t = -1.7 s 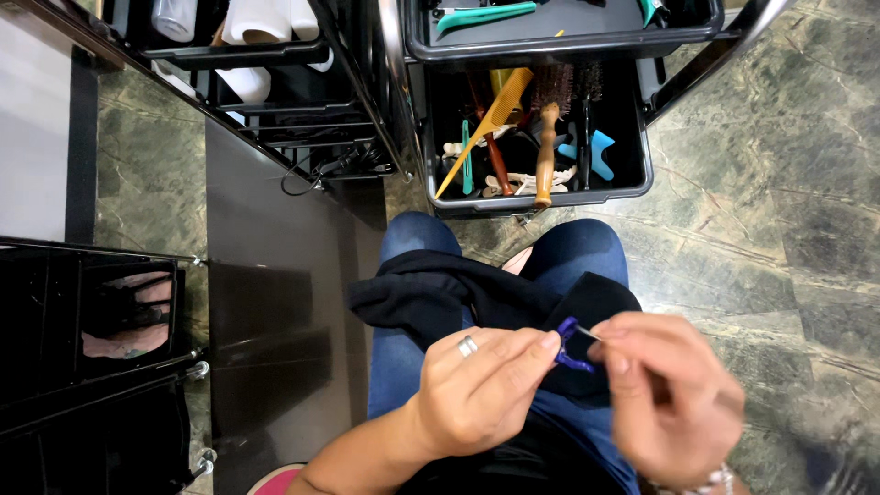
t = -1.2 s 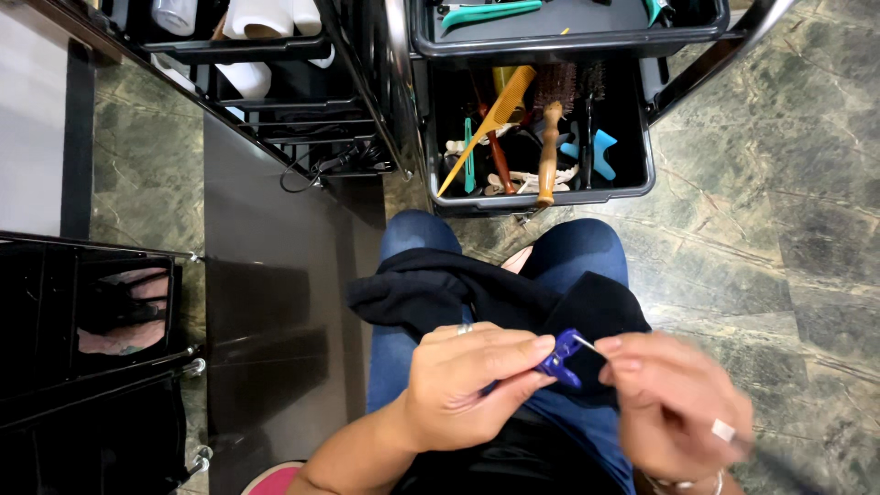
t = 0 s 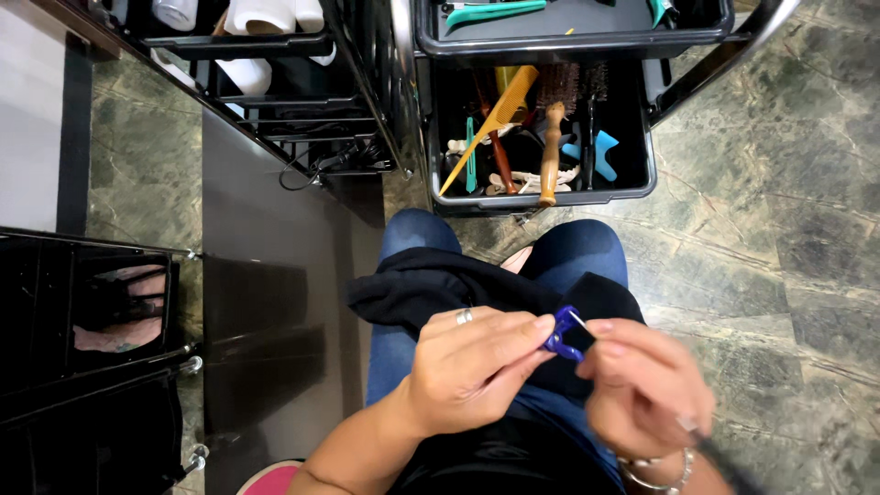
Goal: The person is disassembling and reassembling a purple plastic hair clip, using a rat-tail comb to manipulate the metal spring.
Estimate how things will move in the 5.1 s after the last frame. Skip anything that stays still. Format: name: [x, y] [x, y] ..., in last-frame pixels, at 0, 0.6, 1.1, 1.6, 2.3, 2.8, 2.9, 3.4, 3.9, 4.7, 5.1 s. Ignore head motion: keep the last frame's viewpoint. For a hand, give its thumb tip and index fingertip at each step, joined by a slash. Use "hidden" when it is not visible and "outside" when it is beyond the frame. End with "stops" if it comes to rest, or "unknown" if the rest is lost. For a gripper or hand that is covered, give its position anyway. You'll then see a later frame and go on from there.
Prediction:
purple plastic hair clip: [558, 340] [551, 328] [555, 313] [547, 310] [562, 334] [564, 330] [569, 340] [554, 338] [531, 314] [545, 310] [535, 317]
black rat-tail comb: [708, 448] [753, 372] [704, 404] [690, 354] [754, 253] [759, 353] [767, 296] [710, 236] [661, 415] [719, 342] [720, 411]
left hand: [549, 346]/[548, 326] [545, 341]/[542, 316] [526, 331]/[546, 309] [518, 323]/[540, 303] [526, 353]/[551, 329] [533, 344]/[553, 323] [537, 353]/[555, 334] [530, 341]/[543, 331] [530, 322]/[532, 301] [534, 332]/[545, 283] [538, 336]/[535, 281]
right hand: [611, 362]/[605, 356] [612, 325]/[610, 318] [589, 323]/[571, 322] [569, 312]/[560, 315] [599, 315]/[631, 341] [606, 329]/[597, 318] [608, 326]/[606, 317] [624, 293]/[618, 274] [603, 344]/[600, 335] [652, 301]/[621, 284] [665, 367]/[644, 343]

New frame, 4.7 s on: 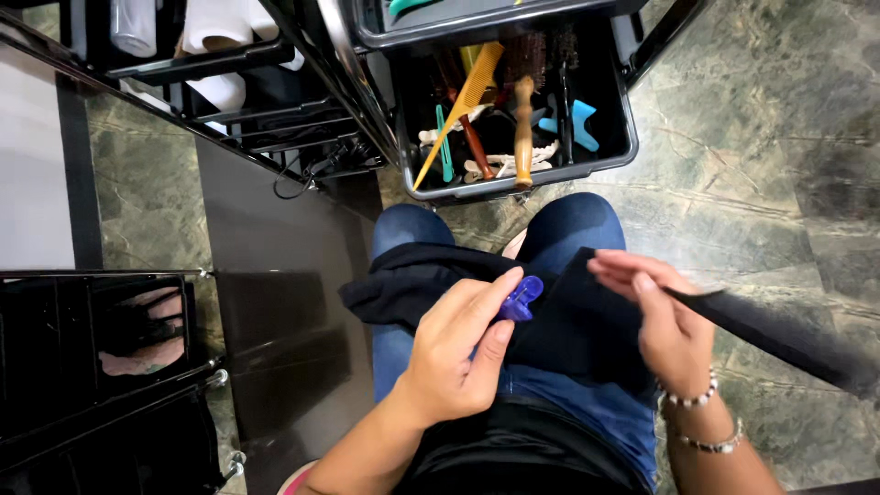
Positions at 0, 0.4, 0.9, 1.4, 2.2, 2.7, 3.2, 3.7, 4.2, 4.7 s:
purple plastic hair clip: [516, 302] [510, 309] [522, 313] [516, 338] [519, 337] [528, 341] [523, 348] [535, 318] [522, 315] [510, 328]
black rat-tail comb: [715, 311] [708, 391] [641, 417] [678, 404] [709, 389] [682, 451] [703, 431] [667, 401] [641, 420] [659, 431]
left hand: [507, 326]/[513, 274] [515, 329]/[506, 272] [518, 334]/[500, 277] [511, 362]/[509, 295] [510, 360]/[520, 295] [522, 361]/[530, 298] [517, 371]/[534, 303] [508, 334]/[527, 280] [515, 336]/[525, 276] [504, 350]/[522, 286]
right hand: [642, 275]/[609, 260] [648, 349]/[625, 325] [590, 368]/[566, 347] [607, 371]/[577, 357] [619, 357]/[586, 350] [612, 396]/[582, 375] [620, 400]/[582, 385] [585, 351]/[559, 332] [569, 366]/[546, 333] [571, 382]/[553, 347]

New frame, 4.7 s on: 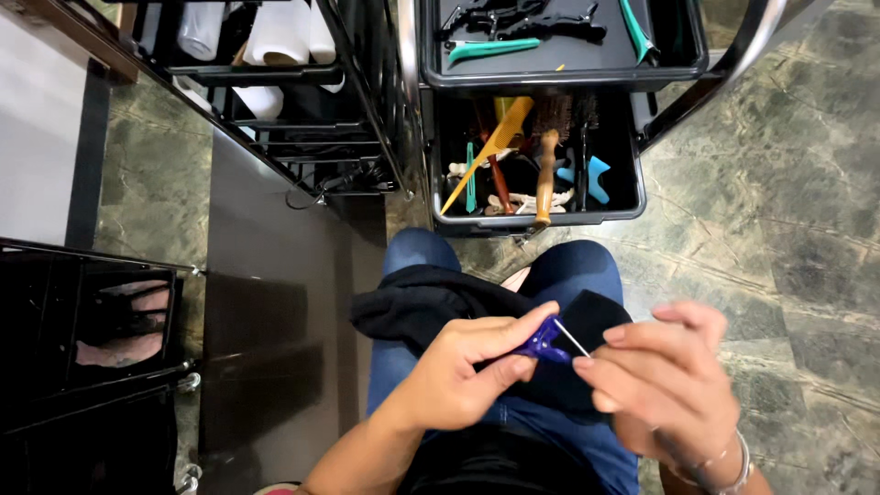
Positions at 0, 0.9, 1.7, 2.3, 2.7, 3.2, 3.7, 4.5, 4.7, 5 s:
purple plastic hair clip: [540, 344] [554, 364] [570, 370] [544, 360] [548, 360] [563, 353] [510, 324] [526, 369] [536, 381] [550, 396]
black rat-tail comb: [674, 448] [688, 478] [742, 359] [754, 417] [645, 483] [672, 309] [615, 293] [730, 384] [750, 427] [755, 418]
left hand: [534, 363]/[554, 307] [541, 381]/[564, 327] [520, 371]/[573, 332] [536, 379]/[557, 325] [539, 373]/[552, 323] [550, 367]/[567, 318] [499, 350]/[536, 298] [519, 356]/[562, 392] [528, 373]/[557, 411] [534, 393]/[553, 430]
right hand: [595, 398]/[578, 366] [621, 416]/[590, 398] [630, 342]/[610, 365] [646, 374]/[606, 380] [591, 430]/[582, 400] [658, 305]/[624, 332] [578, 323]/[580, 348] [652, 334]/[640, 315] [683, 415]/[644, 396] [682, 410]/[632, 396]

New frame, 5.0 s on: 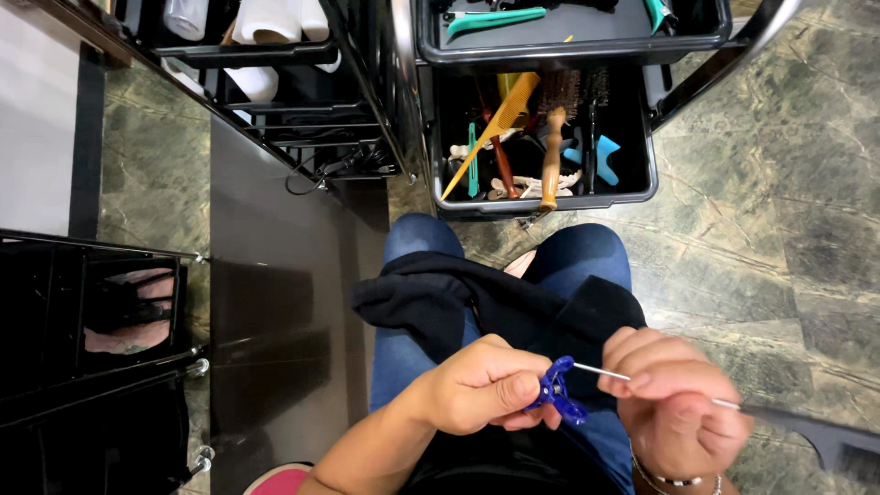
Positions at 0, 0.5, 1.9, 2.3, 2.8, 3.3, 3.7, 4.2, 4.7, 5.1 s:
purple plastic hair clip: [551, 389] [563, 382] [549, 341] [547, 338] [550, 323] [536, 350] [548, 331] [550, 302] [540, 311] [532, 315]
black rat-tail comb: [770, 415] [770, 441] [744, 381] [739, 385] [665, 432] [745, 392] [667, 444] [686, 389] [704, 370] [737, 355]
left hand: [534, 387]/[554, 423] [545, 380]/[550, 410] [536, 343]/[541, 378] [537, 335]/[542, 376] [542, 321]/[550, 361] [533, 332]/[537, 388] [540, 327]/[545, 372] [544, 302]/[548, 342] [538, 302]/[544, 349] [531, 298]/[565, 316]
right hand: [691, 406]/[638, 390] [670, 410]/[627, 388] [640, 354]/[598, 350] [627, 348]/[592, 347] [599, 358]/[581, 341] [639, 361]/[598, 353] [599, 374]/[577, 361] [610, 318]/[585, 307] [622, 324]/[587, 310] [621, 319]/[580, 309]

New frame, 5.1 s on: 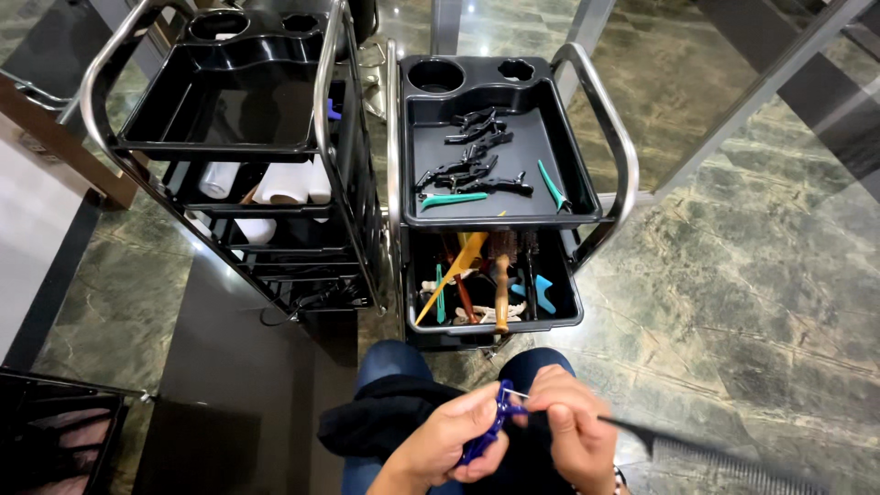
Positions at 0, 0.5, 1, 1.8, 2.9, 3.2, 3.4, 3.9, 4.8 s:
purple plastic hair clip: [495, 419] [509, 403] [501, 394] [509, 410] [519, 413] [515, 406] [516, 401] [522, 407] [514, 417]
black rat-tail comb: [639, 433] [652, 402] [580, 458] [615, 451] [631, 461] [615, 460] [596, 469] [642, 391] [638, 386]
left hand: [493, 402]/[521, 421] [503, 413]/[526, 383] [495, 405]/[522, 371] [501, 415]/[519, 381] [510, 428]/[531, 384] [501, 420]/[523, 375] [510, 419]/[519, 370] [513, 423]/[523, 370] [506, 431]/[521, 383]
right hand: [558, 410]/[529, 407] [559, 386]/[536, 399] [548, 427]/[525, 410] [544, 416]/[542, 407] [560, 424]/[561, 415] [544, 422]/[543, 418] [537, 414]/[530, 411] [565, 393]/[561, 386] [558, 398]/[554, 395]

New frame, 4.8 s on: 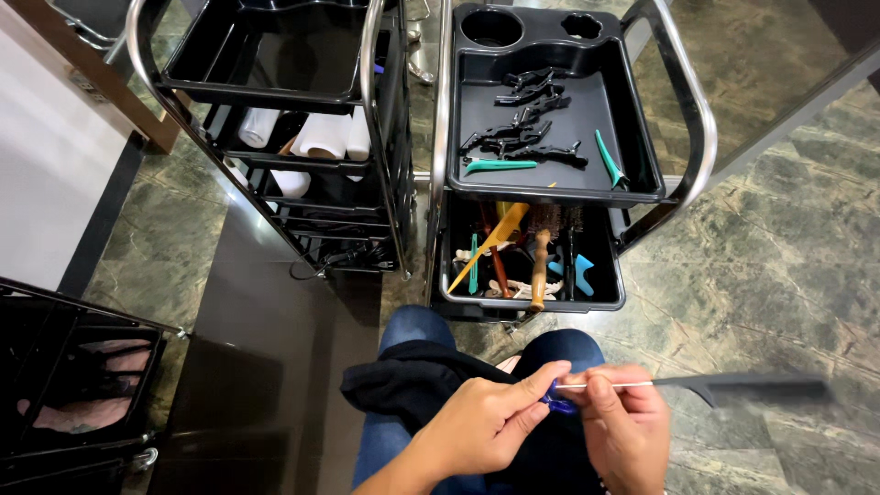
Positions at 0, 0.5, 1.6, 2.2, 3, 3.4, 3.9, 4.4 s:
black rat-tail comb: [690, 384] [703, 401] [694, 395] [690, 408] outside outside outside [722, 429]
left hand: [543, 413]/[563, 367] [541, 410]/[560, 365] [541, 412]/[560, 365] [541, 408]/[569, 370] [549, 409]/[567, 365] [540, 407]/[578, 375] [543, 415]/[574, 372] [534, 418]/[573, 384]
right hand: [598, 386]/[594, 382] [594, 387]/[592, 384] [595, 392]/[594, 387] [597, 398]/[594, 387] [579, 417]/[573, 412] [577, 434]/[585, 420] [577, 432]/[588, 430] [602, 408]/[607, 402]

